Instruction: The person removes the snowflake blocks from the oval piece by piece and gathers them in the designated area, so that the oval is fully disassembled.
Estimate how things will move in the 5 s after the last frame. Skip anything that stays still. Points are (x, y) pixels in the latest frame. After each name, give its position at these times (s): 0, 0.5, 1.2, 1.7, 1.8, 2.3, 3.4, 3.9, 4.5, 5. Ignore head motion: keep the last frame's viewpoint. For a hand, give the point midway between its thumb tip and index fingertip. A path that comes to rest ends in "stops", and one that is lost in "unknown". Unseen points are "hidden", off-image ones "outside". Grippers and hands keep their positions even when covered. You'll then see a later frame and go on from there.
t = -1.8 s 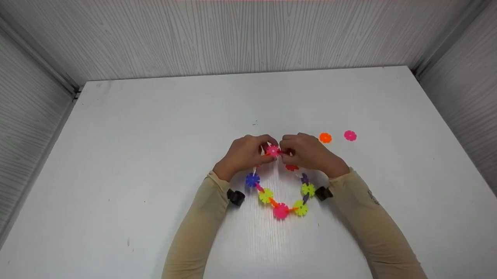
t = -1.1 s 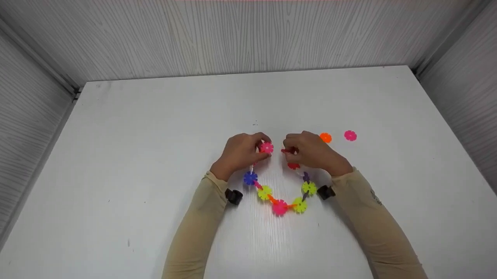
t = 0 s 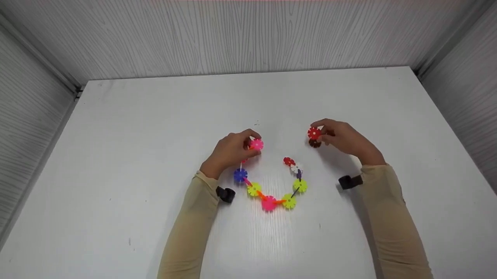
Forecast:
multicolored snowflake block chain: (269, 203) (269, 203) (268, 204) (267, 203) (267, 203) (267, 203) (260, 204) (257, 206) stops
red snowflake block: (314, 133) (321, 134) (331, 145) (333, 148) (333, 148) (330, 147) stops
pink snowflake block: (257, 145) (258, 146) (258, 146) (260, 145) (260, 145) (259, 145) (263, 145) (265, 147) (268, 149) (272, 151)
orange snowflake block: hidden hidden hidden (251, 150) (251, 150) (251, 150) (254, 148) (257, 148) (260, 150) (264, 152)
right hand: (311, 130) (319, 130) (329, 141) (331, 144) (330, 143) (327, 142) (319, 133) (302, 134) (279, 143) (271, 149)

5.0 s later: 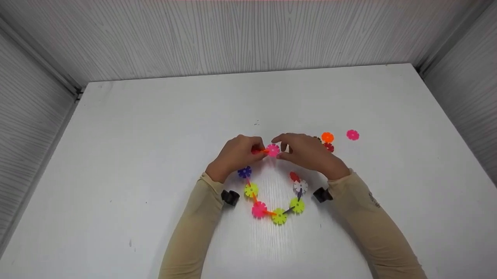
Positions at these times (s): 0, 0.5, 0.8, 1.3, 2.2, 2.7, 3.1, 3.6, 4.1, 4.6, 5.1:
multicolored snowflake block chain: (259, 209) (257, 208) (256, 208) (252, 207) (249, 207) (249, 206) (251, 207) (250, 206) stops
pink snowflake block: (273, 150) (274, 151) (275, 152) (277, 152) (287, 138) (302, 131) (317, 126) (334, 123) (344, 125) (346, 127) (343, 132)
right hand: (271, 148) (271, 150) (272, 151) (274, 151) (284, 136) (299, 129) (314, 125) (331, 121) (341, 123) (344, 124) (341, 129)

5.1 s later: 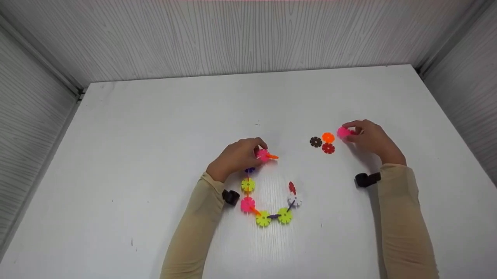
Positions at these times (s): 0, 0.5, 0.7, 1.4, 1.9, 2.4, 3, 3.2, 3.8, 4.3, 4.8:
orange snowflake block: (273, 157) (273, 157) (273, 156) (274, 156) (276, 155) (276, 155) (278, 155) (279, 155) (282, 156) (286, 156) (292, 146)
right hand: (341, 129) (338, 132) (338, 132) (325, 129) (297, 137) (276, 150) (275, 155) (275, 156) (279, 157) (283, 156) (288, 146)

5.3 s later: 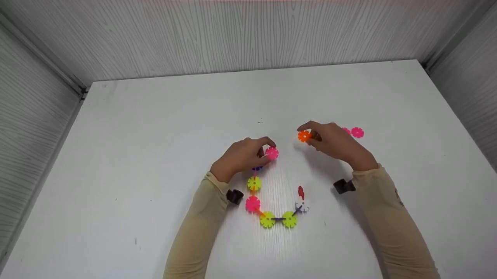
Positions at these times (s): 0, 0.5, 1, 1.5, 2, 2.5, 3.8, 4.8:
orange snowflake block: (304, 136) (318, 134) (332, 141) (344, 144) (347, 146) (345, 145) hidden (345, 145)
right hand: (300, 134) (315, 130) (330, 136) (341, 139) (343, 142) (342, 140) (299, 140) (277, 155)

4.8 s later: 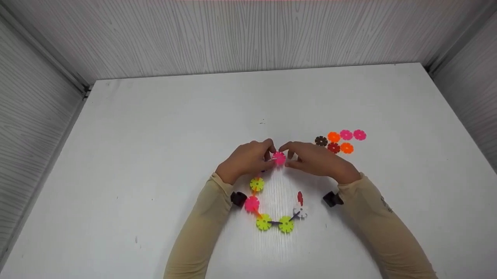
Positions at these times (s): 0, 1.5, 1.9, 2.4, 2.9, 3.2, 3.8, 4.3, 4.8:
multicolored snowflake block chain: (252, 205) (254, 200) (253, 200) (253, 199) (253, 200) (253, 200) (253, 199) (253, 196) (252, 193)
pink snowflake block: (279, 158) (284, 155) (284, 156) (291, 149) (295, 148) (299, 145) (315, 137) (335, 134) (351, 135)
right hand: (279, 156) (281, 155) (282, 155) (289, 148) (293, 145) (296, 142) (312, 133) (333, 128) (348, 130)

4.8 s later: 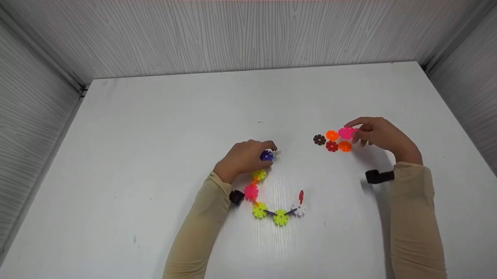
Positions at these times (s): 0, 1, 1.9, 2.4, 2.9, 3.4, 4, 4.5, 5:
multicolored snowflake block chain: (251, 192) (250, 190) (251, 188) (248, 187) (246, 184) (249, 184) (252, 186) (248, 185) (244, 184)
pink snowflake block: (349, 133) (358, 143) stops
white snowflake block: (274, 153) (275, 152) (274, 150) (278, 153) (281, 152) (285, 154) (290, 155) (291, 153) (309, 138)
right hand: (346, 128) (356, 135) (335, 128) (308, 136) (286, 148) (281, 156) (288, 156) (289, 154) (302, 137)

